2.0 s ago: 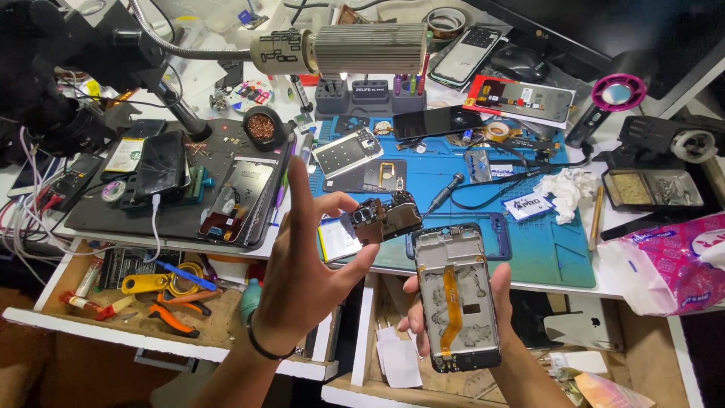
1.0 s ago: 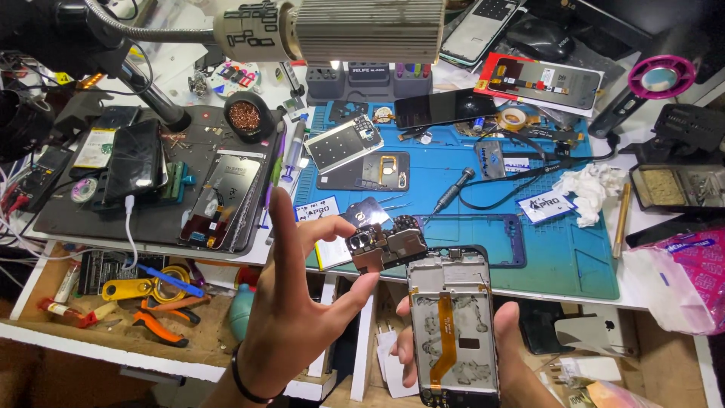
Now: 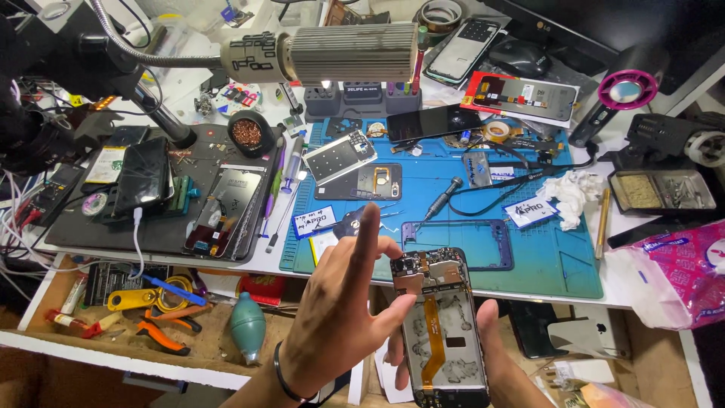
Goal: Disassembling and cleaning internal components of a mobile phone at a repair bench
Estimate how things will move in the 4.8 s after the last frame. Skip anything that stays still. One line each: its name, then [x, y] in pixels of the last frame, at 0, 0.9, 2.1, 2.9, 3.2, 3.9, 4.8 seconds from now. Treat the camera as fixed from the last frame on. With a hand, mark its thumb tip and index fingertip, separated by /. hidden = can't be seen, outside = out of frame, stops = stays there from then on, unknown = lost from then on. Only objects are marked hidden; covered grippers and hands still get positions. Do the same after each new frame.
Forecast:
open phone chassis with orange flex cable: [442, 328] [442, 330] [450, 313] [461, 306] [444, 313] [437, 322] [429, 335]
phone motherboard with copper shields: [428, 270] [429, 272] [450, 255] [467, 251] [451, 263] [437, 276] [425, 285]
left hand: [413, 294]/[365, 213] [410, 300]/[367, 208] [398, 319]/[387, 276] [429, 326]/[441, 310] [419, 334]/[426, 326] [414, 286]/[427, 270] [407, 302]/[419, 276]
right hand: [495, 303]/[389, 311] [492, 307]/[390, 315] [507, 296]/[406, 289] [512, 290]/[421, 277] [475, 284]/[412, 282] [454, 288]/[408, 293] [442, 287]/[415, 267]

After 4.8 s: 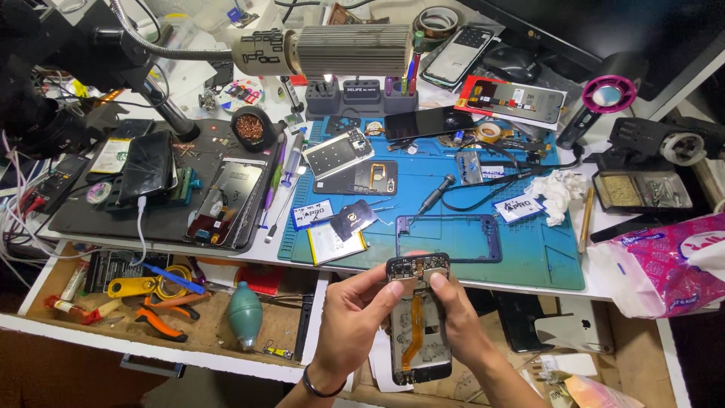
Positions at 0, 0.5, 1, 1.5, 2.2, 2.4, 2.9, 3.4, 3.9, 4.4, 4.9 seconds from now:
open phone chassis with orange flex cable: [420, 318] [423, 309] [421, 313] [431, 321] [424, 309] [420, 305] [424, 320] [418, 326] [418, 328] stops
phone motherboard with copper shields: [418, 272] [425, 270] [421, 270] [426, 270] [428, 271] [426, 275] [426, 280] [417, 292] [413, 297] [405, 302] [406, 298]
left hand: [401, 286]/[412, 263] [404, 277]/[411, 255] [402, 280]/[408, 256] [395, 302]/[419, 263] [405, 280]/[414, 257] [399, 284]/[407, 257] [400, 288]/[409, 265] [404, 274]/[415, 273] [410, 280]/[418, 278] [399, 284]/[396, 286] [398, 278]/[396, 283]
right hand: [434, 275]/[409, 257] [445, 278]/[426, 282] [439, 272]/[416, 282] [444, 269]/[423, 289] [436, 279]/[420, 251] [434, 284]/[423, 249] [434, 286]/[424, 238] [422, 299]/[422, 246] [417, 304]/[422, 248] [412, 306]/[405, 253] [412, 300]/[405, 249]

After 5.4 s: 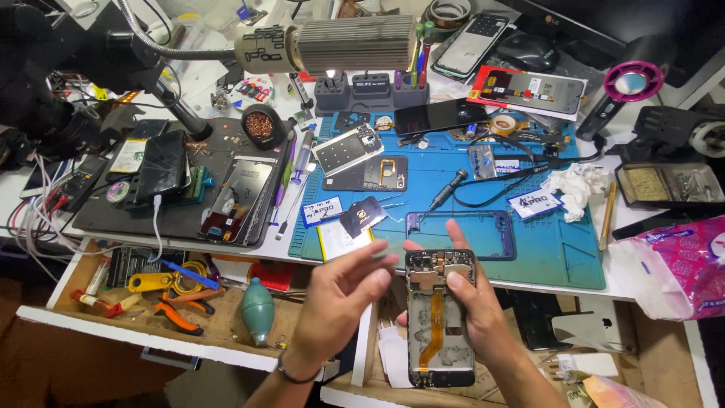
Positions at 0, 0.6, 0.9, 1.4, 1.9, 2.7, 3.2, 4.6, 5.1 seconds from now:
open phone chassis with orange flex cable: [441, 317] [440, 318] [444, 313] [445, 313] [444, 314] [438, 326] [432, 332] [455, 300] [466, 284]
phone motherboard with copper shields: [439, 270] [442, 274] [450, 267] [454, 269] [453, 271] [434, 281] [422, 289] [473, 255] [492, 250]
left hand: [387, 276]/[386, 240] [417, 279]/[421, 262] [429, 292]/[430, 253] [438, 281]/[434, 252] [425, 272]/[433, 255] [415, 256]/[417, 262] [398, 265]/[388, 273] [451, 258]/[436, 251] [458, 355]/[467, 265]
right hand: [451, 274]/[451, 220] [450, 286]/[457, 224] [457, 277]/[460, 227] [459, 282]/[470, 226] [460, 283]/[471, 229] [440, 290]/[445, 231] [430, 296]/[431, 237] [474, 270]/[504, 220] [491, 265]/[533, 224]

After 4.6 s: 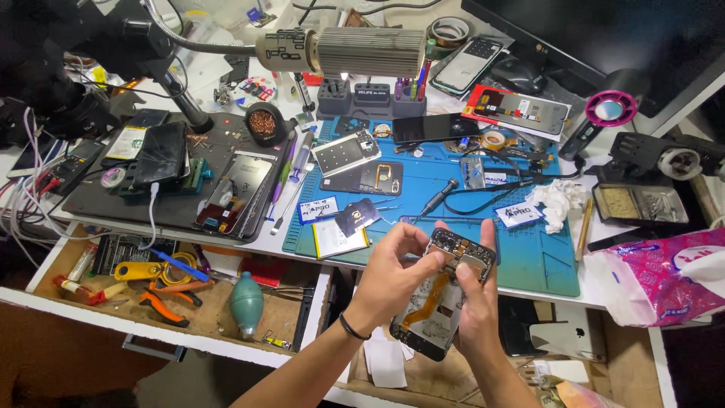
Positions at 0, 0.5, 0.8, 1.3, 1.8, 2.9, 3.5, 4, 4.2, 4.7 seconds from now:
open phone chassis with orange flex cable: [442, 295] [452, 281] [458, 278] [413, 247] [394, 279] [418, 244] [441, 222] [443, 219] [446, 219] [454, 218]
phone motherboard with copper shields: [460, 254] [477, 250] [482, 250] [451, 240] [432, 286] [447, 272] [464, 264] [465, 260] [468, 261] [471, 261]
left hand: [441, 255]/[426, 248] [442, 349]/[454, 262] [447, 334]/[465, 254] [367, 266]/[436, 234] [356, 266]/[421, 272] [375, 232]/[439, 213] [442, 281]/[428, 246] [433, 259]/[432, 238] [434, 260]/[435, 235] [445, 269]/[432, 233]
right hand: [461, 267]/[489, 224] [477, 263]/[515, 228] [482, 262]/[524, 231] [481, 260]/[456, 260] [429, 303]/[434, 229] [436, 283]/[452, 236] [448, 269]/[480, 234] [451, 269]/[483, 233] [452, 268]/[486, 232] [457, 267]/[493, 232]

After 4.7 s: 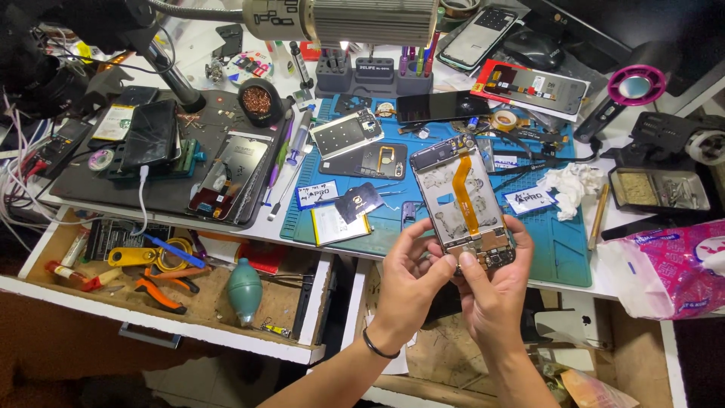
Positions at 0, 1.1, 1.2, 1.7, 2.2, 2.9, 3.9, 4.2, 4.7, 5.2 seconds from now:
open phone chassis with orange flex cable: [461, 205] [385, 281] [392, 269] [426, 269] [414, 290] [410, 293] [411, 298] stops
phone motherboard with copper shields: [479, 250] [426, 282] [429, 262] [442, 233] [428, 248] [421, 250] [420, 255] stops
left hand: [451, 259]/[438, 221] [371, 311]/[407, 227] [373, 308]/[394, 213] [440, 313]/[390, 218] [436, 263]/[378, 183] [433, 259]/[371, 182] [433, 265]/[367, 185] stops
right hand: [464, 257]/[503, 220] [422, 290]/[419, 234] [446, 272]/[436, 223] [430, 264]/[440, 226] [425, 278]/[433, 227] [454, 272]/[429, 229] [440, 269]/[421, 239] [443, 277]/[419, 248] [442, 285]/[418, 247] [442, 284]/[420, 248]

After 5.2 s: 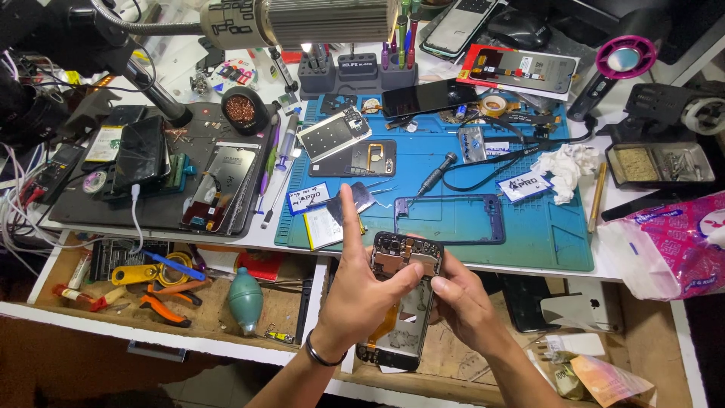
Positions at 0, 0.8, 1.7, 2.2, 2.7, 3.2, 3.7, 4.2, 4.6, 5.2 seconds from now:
open phone chassis with orange flex cable: [399, 300] [395, 304] [388, 303] [382, 309] [382, 309] [384, 307] [385, 308] [384, 309] [387, 311] [387, 314]
phone motherboard with copper shields: [407, 255] [402, 259] [392, 259] [388, 262] [391, 262] [392, 261] [394, 263] [393, 263] [396, 266] [399, 269]
left hand: [418, 265]/[343, 184] [413, 269]/[337, 189] [404, 264]/[328, 190] [399, 267]/[323, 191] [400, 268]/[330, 190] [402, 267]/[331, 190] [403, 268]/[334, 192] [403, 270]/[335, 192] [405, 274]/[338, 194] [408, 277]/[340, 193]
right hand: [434, 279]/[412, 244] [429, 280]/[402, 253] [447, 270]/[418, 236] [417, 293]/[413, 286] [420, 289]/[420, 292] [420, 288]/[421, 291] [419, 288]/[425, 292] [421, 288]/[423, 294] [429, 281]/[420, 280] [429, 286]/[427, 285]

